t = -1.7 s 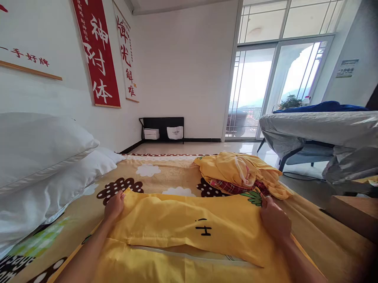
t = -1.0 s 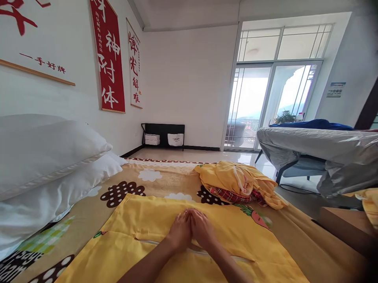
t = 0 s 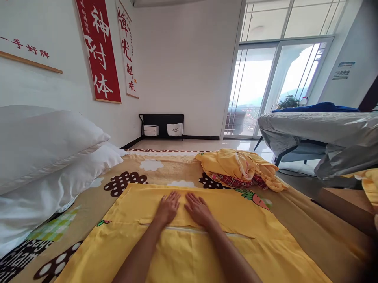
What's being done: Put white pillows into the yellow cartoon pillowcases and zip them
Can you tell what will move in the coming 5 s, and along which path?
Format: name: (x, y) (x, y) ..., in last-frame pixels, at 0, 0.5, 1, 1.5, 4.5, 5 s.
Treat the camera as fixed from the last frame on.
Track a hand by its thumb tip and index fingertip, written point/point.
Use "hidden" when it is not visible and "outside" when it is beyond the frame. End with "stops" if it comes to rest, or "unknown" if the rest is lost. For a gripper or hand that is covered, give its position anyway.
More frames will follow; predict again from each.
left hand: (179, 204)/(182, 196) (133, 197)/(132, 191) (96, 245)/(103, 229) (148, 263)/(160, 233) unknown
right hand: (185, 205)/(185, 196) (236, 201)/(239, 194) (280, 248)/(272, 232) (218, 278)/(209, 250) unknown

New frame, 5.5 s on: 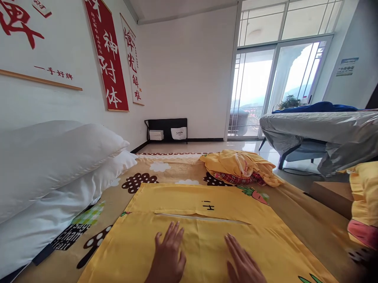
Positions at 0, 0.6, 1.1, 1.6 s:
left hand: (173, 252)/(180, 229) (125, 242)/(130, 228) (189, 207)/(188, 199) (167, 193)/(164, 186)
right hand: (219, 253)/(212, 232) (281, 260)/(274, 240) (194, 208)/(192, 201) (218, 195)/(218, 189)

